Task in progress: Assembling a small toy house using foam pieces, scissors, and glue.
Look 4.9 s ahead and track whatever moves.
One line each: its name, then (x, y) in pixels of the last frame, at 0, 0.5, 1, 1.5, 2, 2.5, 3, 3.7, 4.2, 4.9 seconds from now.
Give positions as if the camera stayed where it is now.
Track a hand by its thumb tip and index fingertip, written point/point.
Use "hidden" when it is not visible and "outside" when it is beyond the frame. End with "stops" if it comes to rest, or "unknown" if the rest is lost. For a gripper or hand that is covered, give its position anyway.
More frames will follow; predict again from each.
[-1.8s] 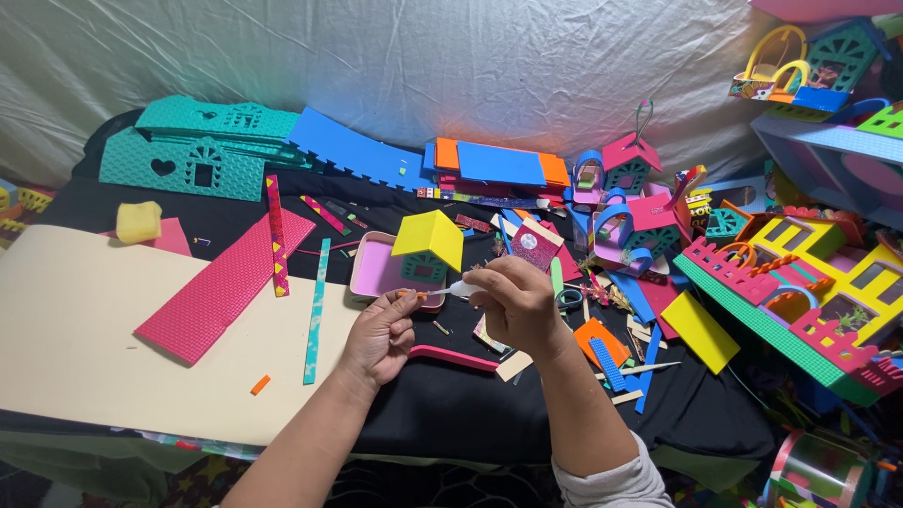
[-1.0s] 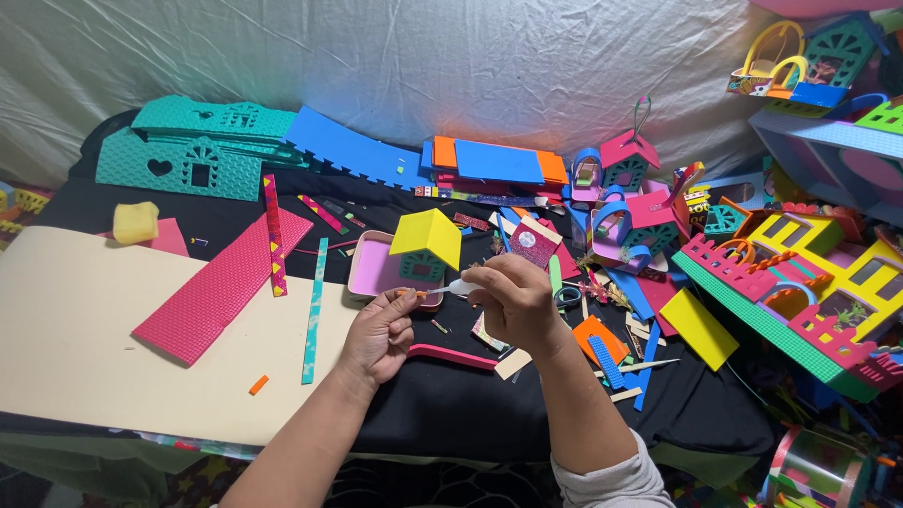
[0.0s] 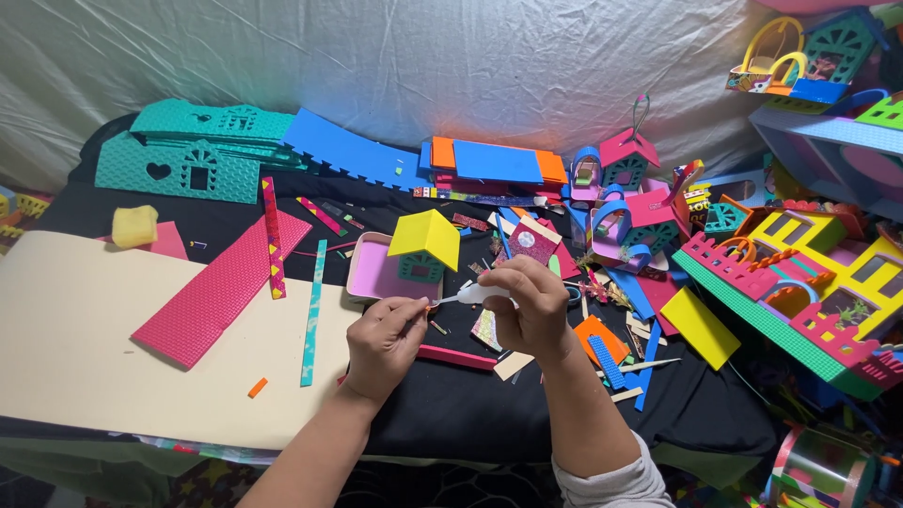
small white glue bottle: (478, 294) (470, 300) (467, 301) (467, 300) (509, 230) (482, 227) (471, 234) stops
tiny orange foam strip: (427, 306) (427, 307) (428, 307) (427, 305) (408, 298) (399, 295) (407, 297) (402, 296) (424, 294) (424, 289)
left hand: (425, 309)/(431, 303) (424, 307)/(432, 301) (424, 308)/(432, 302) (424, 307)/(432, 301) (412, 302)/(408, 292) (407, 298)/(399, 290) (414, 301)/(406, 293) (407, 297)/(402, 287) (432, 296)/(428, 294) (433, 298)/(424, 292)
right hand: (486, 301)/(476, 281) (474, 316)/(464, 290) (471, 318)/(459, 293) (471, 314)/(460, 292) (518, 226)/(505, 223) (476, 236)/(486, 223) (463, 248)/(480, 234) (435, 295)/(434, 280) (422, 297)/(422, 284) (431, 288)/(429, 290)

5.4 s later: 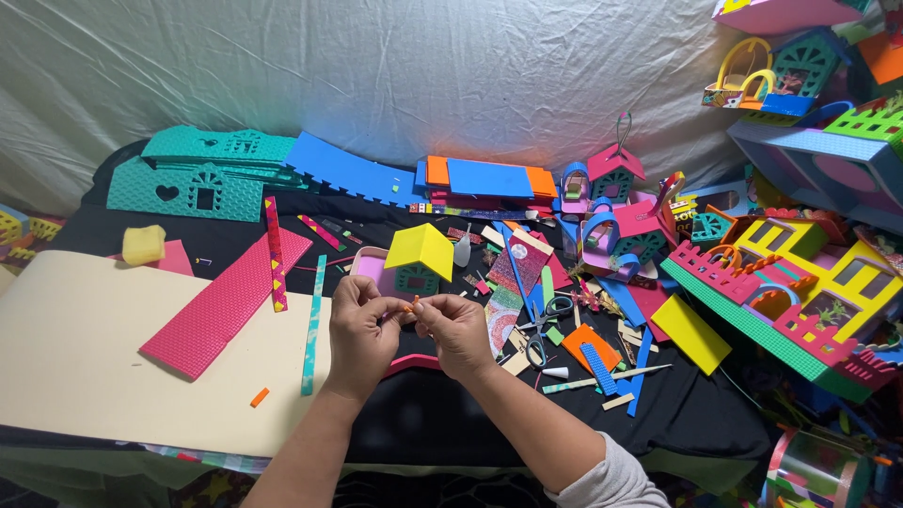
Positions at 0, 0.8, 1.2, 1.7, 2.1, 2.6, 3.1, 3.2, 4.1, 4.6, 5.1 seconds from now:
tiny orange foam strip: (412, 303) (412, 300) (410, 297) (414, 296) (416, 295) (417, 293) (429, 285) (433, 284) (419, 301) (424, 296) (428, 300)
long narrow pink foam strip: (416, 360) (416, 360) (416, 360) (416, 360) (416, 360) (416, 360) (416, 360) (416, 360) (409, 270) (414, 287) (418, 286)
left hand: (413, 308)/(405, 313) (416, 306)/(416, 298) (409, 305)/(415, 291) (411, 313)/(416, 293) (412, 311)/(417, 291) (421, 315)/(416, 290) (410, 318)/(407, 290) (410, 341)/(409, 315) (399, 281)/(412, 265) (410, 301)/(419, 277) (409, 298)/(419, 273)
right hand: (412, 303)/(412, 305) (410, 305)/(408, 300) (410, 303)/(408, 295) (409, 303)/(412, 291) (412, 304)/(416, 291) (409, 301)/(417, 291) (424, 295)/(432, 287) (426, 293)/(436, 284) (415, 310)/(422, 300) stops

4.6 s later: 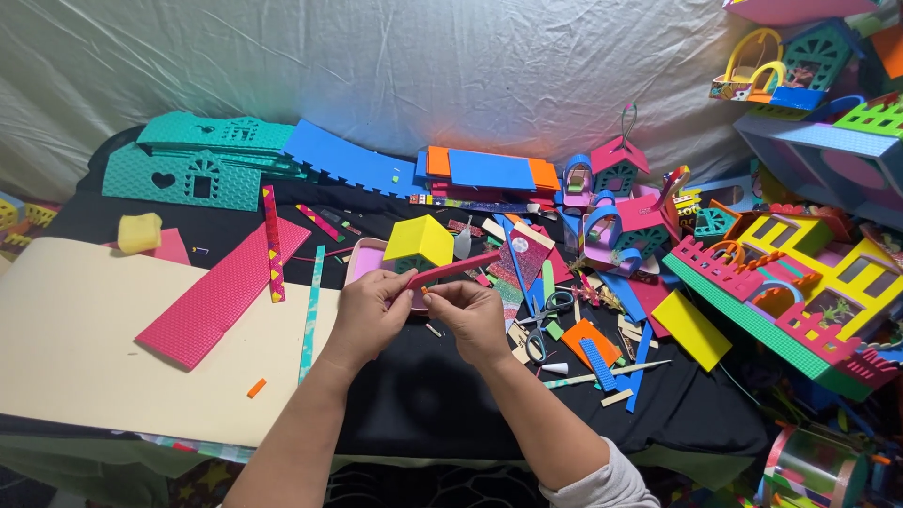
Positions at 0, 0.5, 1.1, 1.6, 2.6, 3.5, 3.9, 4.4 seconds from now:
long narrow pink foam strip: (415, 281) (421, 280) (424, 287) (419, 286) (425, 290) stops
left hand: (411, 295)/(420, 271) (410, 292)/(420, 267) (418, 300)/(424, 275) (412, 304)/(420, 278) (416, 307)/(424, 280) (425, 303)/(423, 283) (429, 300)/(424, 287) (432, 300)/(428, 288)
right hand: (414, 298)/(422, 288) (418, 298)/(425, 291) (417, 299)/(423, 294) (420, 296)/(430, 300) (420, 297)/(447, 293) (421, 297)/(431, 290) stops

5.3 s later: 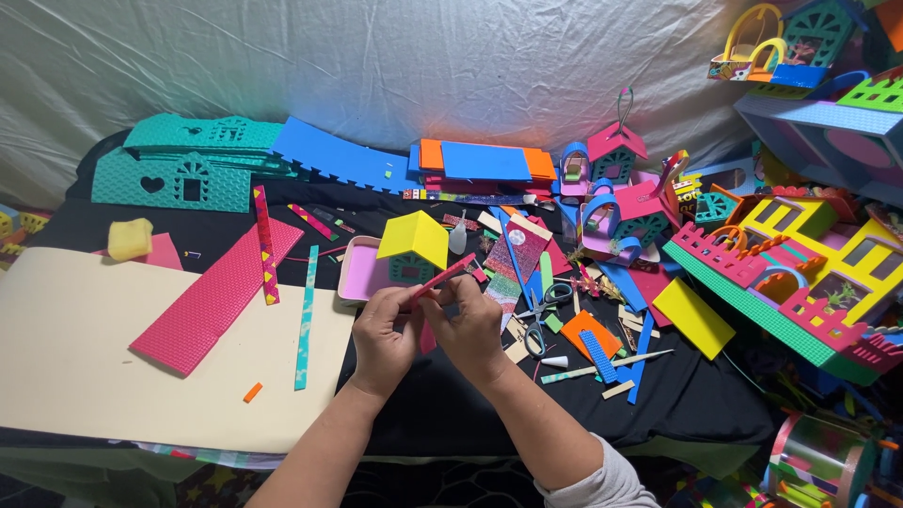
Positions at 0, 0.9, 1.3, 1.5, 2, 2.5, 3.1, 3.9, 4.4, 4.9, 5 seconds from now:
left hand: (424, 300)/(422, 286) (428, 299)/(416, 284) (418, 299)/(408, 284) (400, 294)/(402, 280) (405, 302)/(418, 290) (403, 299)/(410, 285) (408, 297)/(415, 285) stops
right hand: (421, 297)/(431, 294) (411, 297)/(425, 287) (423, 293)/(425, 291) (431, 289)/(442, 293) (436, 315)/(431, 288) (436, 302)/(435, 287) (430, 297)/(433, 278) (414, 293)/(413, 290) (414, 293)/(411, 294) (417, 293)/(410, 294) (422, 289)/(409, 292)

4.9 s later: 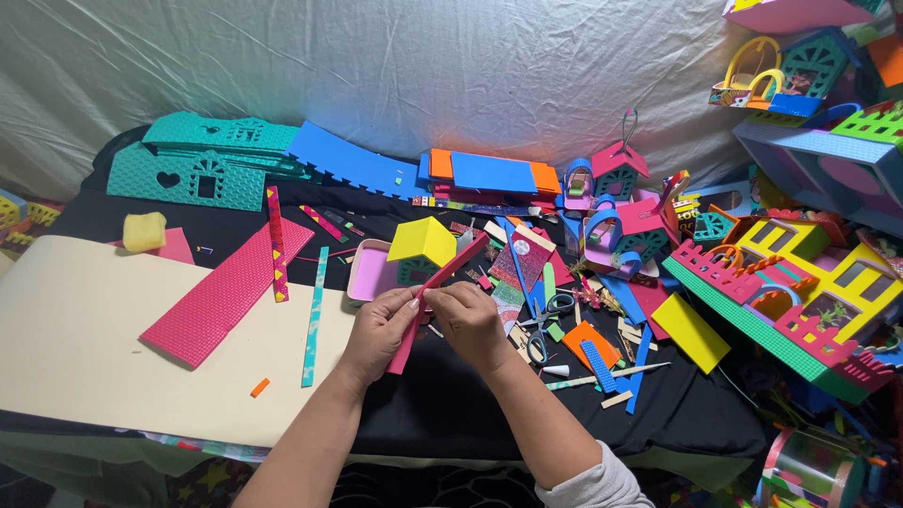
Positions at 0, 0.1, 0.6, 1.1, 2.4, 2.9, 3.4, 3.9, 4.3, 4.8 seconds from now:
tiny orange foam strip: hidden hidden (423, 286) (428, 289) (416, 333) (420, 336) (419, 336) (424, 342) stops
long narrow pink foam strip: (420, 294) (421, 293) (422, 285) (427, 288) (418, 325) (418, 328) (418, 328) (423, 335) stops
left hand: (421, 301)/(429, 286) (421, 301)/(429, 285) (413, 295)/(419, 278) (418, 302)/(424, 287) (401, 326)/(410, 320) (395, 334)/(393, 329) (398, 336)/(393, 337) (400, 341)/(393, 336) (330, 273)/(347, 296) (345, 274)/(346, 282)
right hand: (429, 296)/(421, 297) (433, 293)/(421, 294) (443, 287)/(442, 289) (434, 288)/(433, 286) (430, 343)/(435, 332) (437, 345)/(438, 336) (433, 347)/(438, 340) (442, 350)/(450, 330) (479, 283)/(486, 286) (513, 273)/(516, 275)

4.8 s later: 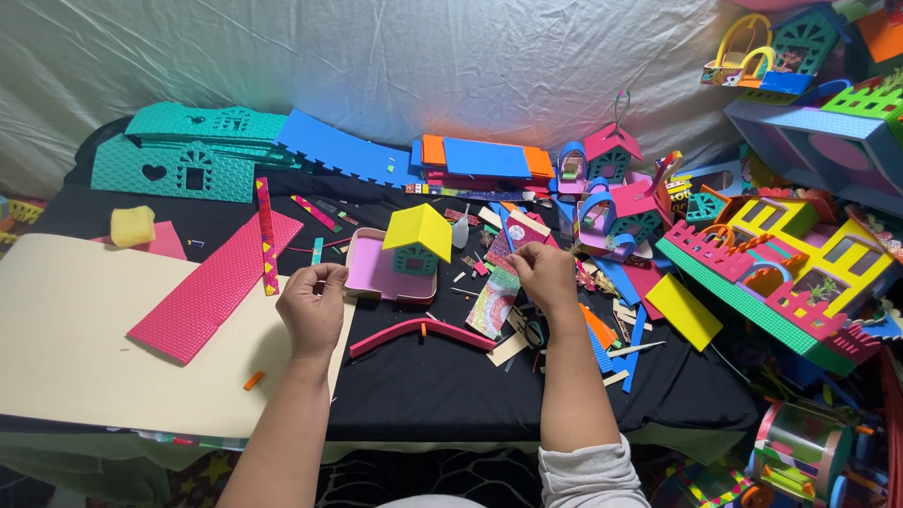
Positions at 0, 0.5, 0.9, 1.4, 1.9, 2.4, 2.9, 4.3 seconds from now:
pink patterned card: (501, 282) (501, 282) (501, 282) (501, 282) (505, 276) (497, 275) (492, 276) (535, 279)
long thin blue foam strip: (506, 233) (506, 233) (506, 233) (506, 233) (522, 258) (504, 256) (482, 252) (482, 252)
left hand: (341, 263)/(342, 271) (353, 279)/(357, 276) (349, 286)/(358, 277) (361, 269)/(358, 290) stops
right hand: (509, 258)/(513, 260) (516, 261)/(512, 259) (525, 261)/(516, 259) (518, 253)/(522, 248) (514, 255)/(557, 234) (531, 241)/(535, 238) (483, 257)/(525, 230) (571, 346)/(584, 323)

